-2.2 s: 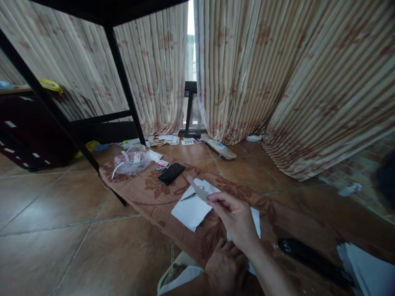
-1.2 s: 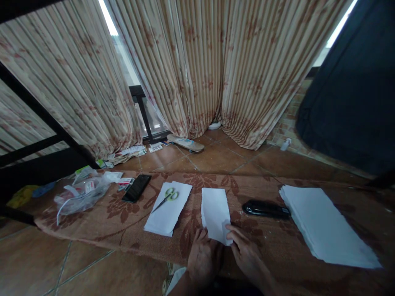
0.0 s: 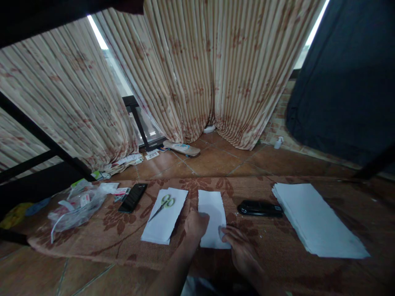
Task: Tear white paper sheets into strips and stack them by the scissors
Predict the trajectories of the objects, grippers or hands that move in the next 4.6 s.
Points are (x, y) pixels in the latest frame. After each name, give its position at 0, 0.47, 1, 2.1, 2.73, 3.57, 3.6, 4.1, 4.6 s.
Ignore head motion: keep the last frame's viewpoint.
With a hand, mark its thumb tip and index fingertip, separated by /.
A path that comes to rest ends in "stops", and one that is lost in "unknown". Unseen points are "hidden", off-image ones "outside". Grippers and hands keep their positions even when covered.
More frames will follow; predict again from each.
white torn paper strips: (212, 218) (213, 218) (222, 230) (236, 225) (237, 226) (238, 227) (238, 227) (236, 227) hidden
left hand: (206, 217)/(199, 212) (210, 214)/(208, 207) (222, 227)/(217, 214) (230, 222)/(230, 226) stops
right hand: (234, 247)/(220, 244) (234, 234)/(228, 221) (236, 221)/(230, 214) (249, 189)/(245, 189) (246, 193)/(242, 196) (246, 194)/(243, 198) (246, 194)/(243, 198) (246, 196)/(242, 197) (263, 203)/(261, 201)

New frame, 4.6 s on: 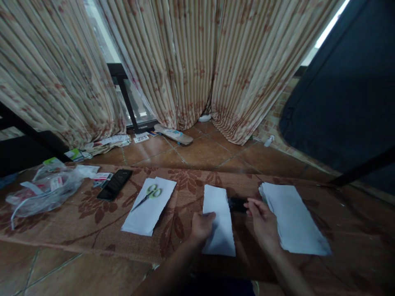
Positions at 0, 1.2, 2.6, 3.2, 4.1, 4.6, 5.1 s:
white torn paper strips: hidden (218, 199) (219, 198) (222, 201) (289, 214) (289, 214) hidden
right hand: (250, 203)/(247, 200) (243, 185)/(240, 184) (236, 184)/(235, 186) (242, 217)/(236, 220) (282, 225)/(279, 219) unknown

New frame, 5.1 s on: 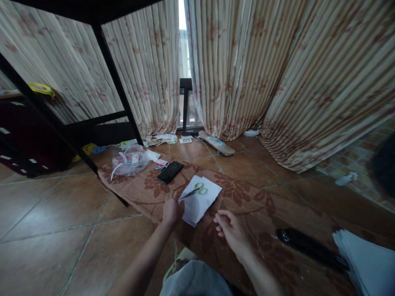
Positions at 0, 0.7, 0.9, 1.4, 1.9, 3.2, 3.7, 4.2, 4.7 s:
white torn paper strip: (199, 201) (197, 200) (196, 200) (195, 201) (195, 200) (194, 192) (237, 219) (246, 223) (244, 222)
left hand: (182, 202)/(183, 193) (180, 195)/(182, 197) (179, 195)/(181, 196) (178, 195)/(182, 195) (178, 195)/(182, 195) (176, 190)/(178, 197) (178, 191)/(180, 196) (243, 250)/(250, 243) (248, 258)/(257, 245)
right hand: (217, 214)/(216, 213) (204, 202)/(204, 205) (203, 201)/(203, 204) (206, 216)/(197, 209) (202, 209)/(198, 212) (200, 203)/(195, 205) (257, 250)/(249, 246) (265, 262)/(253, 256) (252, 230)/(241, 220)

